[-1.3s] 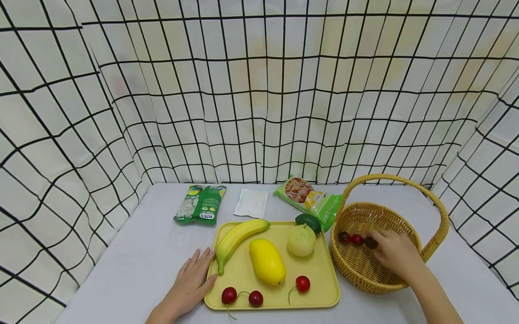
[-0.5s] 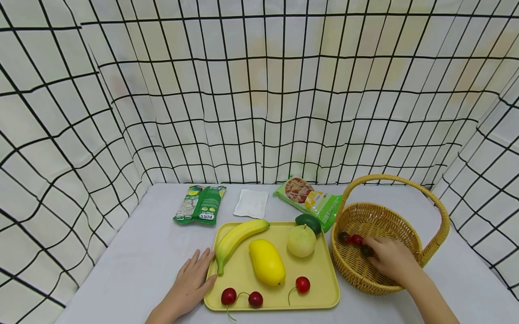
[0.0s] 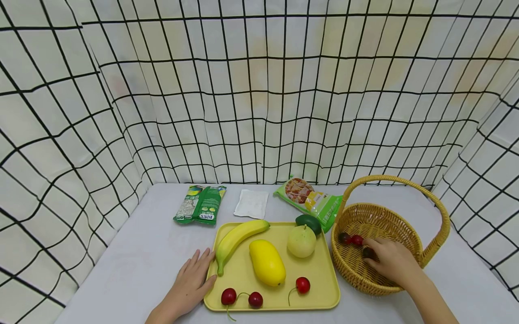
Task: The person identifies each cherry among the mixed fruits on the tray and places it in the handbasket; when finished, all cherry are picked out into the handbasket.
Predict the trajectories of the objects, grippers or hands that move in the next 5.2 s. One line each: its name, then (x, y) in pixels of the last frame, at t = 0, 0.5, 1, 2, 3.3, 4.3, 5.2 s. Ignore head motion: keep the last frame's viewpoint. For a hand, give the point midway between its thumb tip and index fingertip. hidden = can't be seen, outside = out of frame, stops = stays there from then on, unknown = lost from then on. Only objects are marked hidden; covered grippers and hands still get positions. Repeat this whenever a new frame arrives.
right hand: (352, 252) (354, 252) (352, 250) (338, 246) (295, 260) (263, 290) (251, 307)

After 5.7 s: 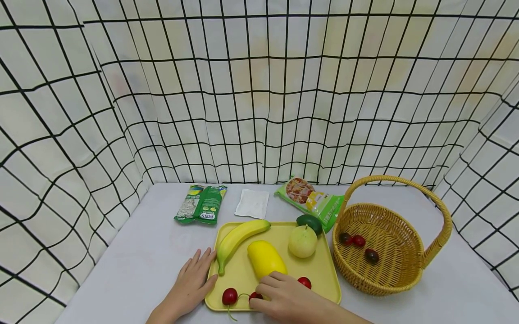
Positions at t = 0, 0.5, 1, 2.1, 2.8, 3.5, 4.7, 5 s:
dark red cherry with stem: (256, 299) (256, 299) (256, 299) (257, 298) (257, 292) (265, 282) (315, 252) (323, 249)
right hand: (244, 313) (243, 307) (241, 306) (242, 304) (243, 297) (254, 284) (303, 253) (311, 249)

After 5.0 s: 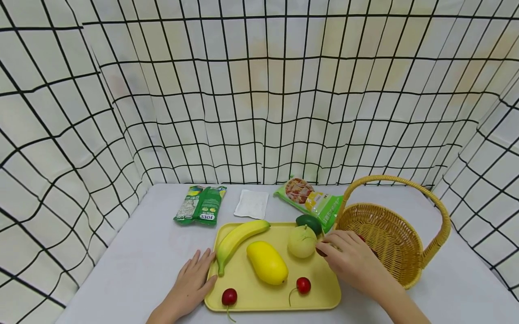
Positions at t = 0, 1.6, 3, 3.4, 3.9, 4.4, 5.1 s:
dark red cherry with stem: (322, 249) (361, 243) (359, 246) (358, 248) (358, 249) stops
right hand: (310, 249) (348, 243) (345, 247) stops

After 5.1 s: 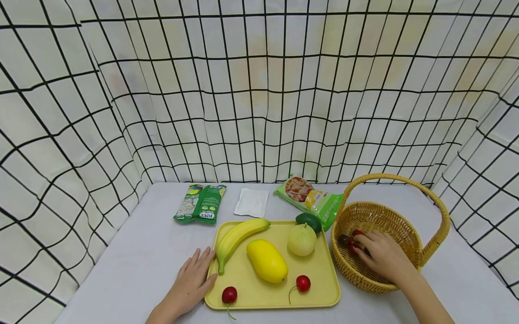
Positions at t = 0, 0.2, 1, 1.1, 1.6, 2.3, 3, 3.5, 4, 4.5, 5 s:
right hand: (344, 244) (344, 243) (336, 242) (334, 242) (322, 246) (300, 248) (279, 260) (265, 266) (251, 280) (241, 288) (228, 298)

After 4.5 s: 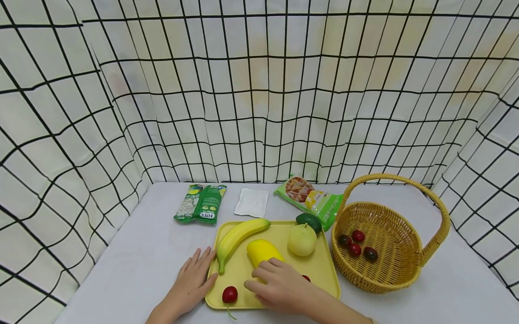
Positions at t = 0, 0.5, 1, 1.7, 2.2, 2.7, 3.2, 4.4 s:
dark red cherry with stem: (230, 294) (230, 294) (230, 294) (231, 294) (236, 294) (237, 293) (237, 288) (254, 260)
right hand: (241, 288) (228, 298) (220, 302) (222, 300) (225, 298) (224, 296) (225, 293) (244, 262)

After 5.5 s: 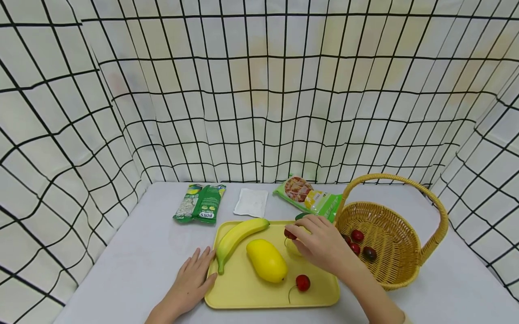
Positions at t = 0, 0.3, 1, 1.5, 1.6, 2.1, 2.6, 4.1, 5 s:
dark red cherry with stem: (291, 232) (302, 227) (330, 223) (344, 224) (348, 224) (362, 225) (368, 229) (369, 236) (367, 234)
right hand: (280, 234) (291, 229) (317, 223) (331, 224) (332, 224) (348, 224) (355, 229) (357, 237) (359, 236)

